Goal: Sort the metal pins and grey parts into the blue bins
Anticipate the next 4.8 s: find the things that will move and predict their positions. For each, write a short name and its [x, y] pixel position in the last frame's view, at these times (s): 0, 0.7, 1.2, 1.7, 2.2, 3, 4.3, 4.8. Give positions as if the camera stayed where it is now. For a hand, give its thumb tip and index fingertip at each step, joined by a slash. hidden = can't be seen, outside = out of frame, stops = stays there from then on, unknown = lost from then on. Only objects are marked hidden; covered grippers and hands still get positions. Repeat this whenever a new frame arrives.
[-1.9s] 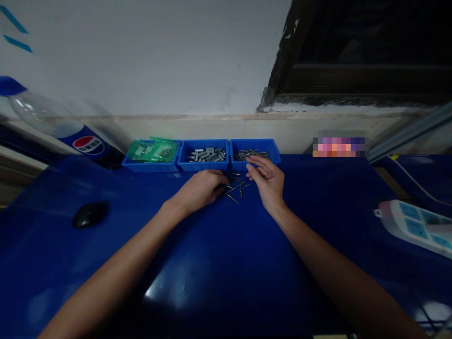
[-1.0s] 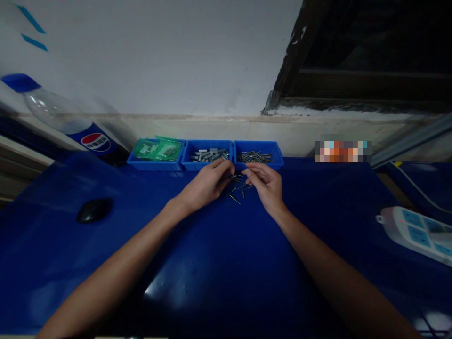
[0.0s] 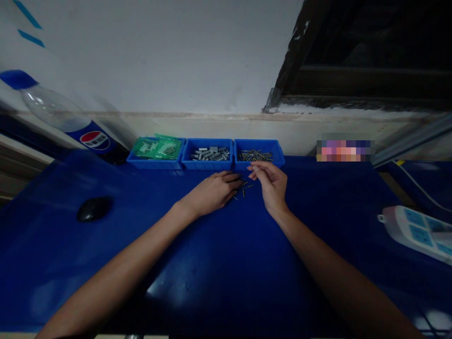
left hand: [237, 192]/[246, 187] [222, 180]/[235, 177] [230, 178]/[235, 176] [221, 190]/[231, 186] [218, 183]/[234, 179] [234, 179]/[233, 174] [228, 182]/[235, 173] [231, 183]/[238, 180]
right hand: [254, 167]/[251, 165] [254, 167]/[250, 166] [239, 177]/[240, 173] [250, 168]/[252, 156] [250, 169]/[250, 161] [237, 181]/[238, 176] [243, 172]/[241, 167] [247, 170]/[249, 158]

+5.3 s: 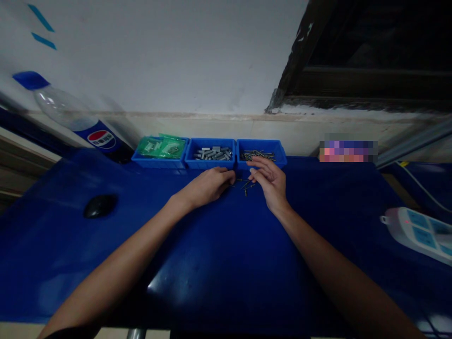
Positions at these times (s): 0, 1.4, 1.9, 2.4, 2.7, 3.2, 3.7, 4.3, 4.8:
left hand: [226, 183]/[233, 186] [235, 187]/[242, 188] [229, 180]/[240, 172] [238, 177]/[239, 167] [242, 182]/[245, 179] [233, 185]/[241, 187] [235, 177]/[247, 176] [235, 178]/[237, 169] [224, 181]/[230, 184]
right hand: [251, 170]/[252, 158] [253, 167]/[254, 159] [250, 169]/[250, 163] [241, 176]/[242, 172] [260, 164]/[259, 156] [267, 164]/[262, 162] [264, 164]/[259, 162] [247, 172]/[247, 168] [254, 168]/[255, 157]

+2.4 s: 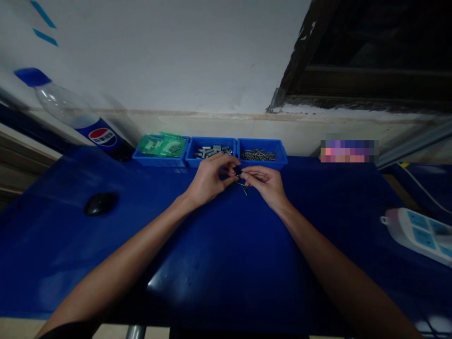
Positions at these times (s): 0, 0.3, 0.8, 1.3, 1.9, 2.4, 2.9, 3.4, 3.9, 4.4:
left hand: [238, 176]/[240, 166] [242, 182]/[245, 178] [233, 184]/[241, 187] [235, 176]/[247, 175] [236, 177]/[237, 168] [224, 180]/[230, 183] [227, 175]/[237, 169] [232, 175]/[237, 168] [214, 194]/[223, 189] [214, 188]/[228, 187]
right hand: [242, 175]/[242, 171] [261, 163]/[259, 156] [267, 163]/[262, 161] [265, 164]/[259, 161] [247, 171]/[248, 167] [254, 167]/[256, 157] [255, 167]/[255, 159] [240, 179]/[240, 174] [254, 166]/[257, 154] [254, 167]/[255, 159]

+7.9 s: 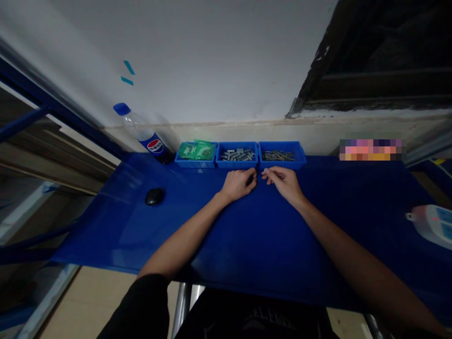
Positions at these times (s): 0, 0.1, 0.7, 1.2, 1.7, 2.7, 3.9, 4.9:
blue plastic bin: [237, 155] [237, 155] [237, 155] [236, 155] [236, 153] [236, 155] [237, 151] [231, 141]
bunch of grey parts: [238, 155] [238, 155] [238, 155] [238, 155] [240, 155] [240, 158] [252, 173] [242, 176]
left hand: [255, 180]/[255, 178] [255, 180]/[255, 178] [254, 181]/[256, 179] [224, 164]/[232, 162] [224, 167]/[229, 168] [240, 177]/[238, 175] [251, 180]/[252, 172] [232, 175]/[235, 170]
right hand: [264, 170]/[262, 175] [263, 171]/[261, 176] [261, 173]/[260, 177] [265, 165]/[262, 166] [256, 154]/[254, 146] [255, 160]/[258, 152] [259, 165]/[262, 161] [250, 143]/[250, 135]

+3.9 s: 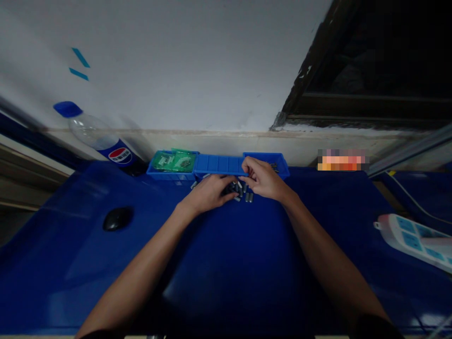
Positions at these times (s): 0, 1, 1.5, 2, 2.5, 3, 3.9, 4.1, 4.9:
blue plastic bin: [220, 169] [219, 159] [221, 165] stops
blue plastic bin: [269, 165] [269, 165] [269, 165] [265, 168] [271, 173] [232, 163] [209, 182] [211, 183] [230, 181]
bunch of grey parts: [237, 191] [226, 198] stops
bunch of metal pins: [273, 167] hidden hidden hidden [268, 173] [234, 166] [226, 192] [229, 196] [230, 207]
left hand: [235, 195]/[237, 186] [216, 189]/[219, 183] [215, 188]/[218, 184] [210, 181]/[225, 175] [229, 179]/[231, 175] [225, 180]/[215, 136] [208, 196]/[213, 154] [218, 197]/[221, 154] [245, 199]/[248, 155]
right hand: [244, 179]/[248, 175] [235, 155]/[235, 147] [237, 157]/[236, 151] [244, 163]/[247, 161] [262, 186]/[271, 184] [259, 190]/[265, 170] [239, 189]/[245, 165] [238, 190]/[243, 168] [253, 180]/[251, 168]

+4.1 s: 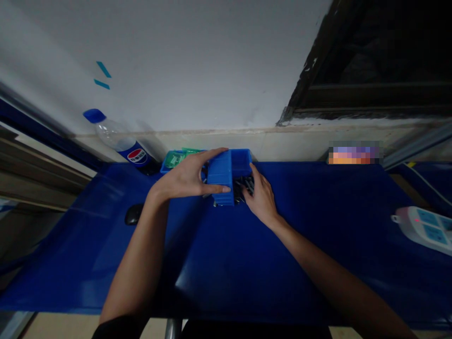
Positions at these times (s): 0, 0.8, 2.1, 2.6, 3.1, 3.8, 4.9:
blue plastic bin: [221, 177] [240, 175] [280, 159] [274, 161] stops
blue plastic bin: [175, 164] [175, 164] [175, 164] [175, 164] [175, 164] [158, 168] [200, 181]
bunch of metal pins: [238, 190] [238, 207] stops
left hand: [229, 190]/[230, 150] [254, 192]/[256, 149] [232, 172]/[239, 171] [232, 172]/[239, 170] [221, 177]/[227, 173] [198, 183]/[200, 186] [234, 198]/[208, 150]
right hand: [246, 185]/[251, 163] [262, 174]/[259, 163] [276, 169]/[272, 167] [272, 174]/[262, 173] [256, 170]/[249, 166] [193, 174]/[195, 176] [237, 160]/[221, 152]

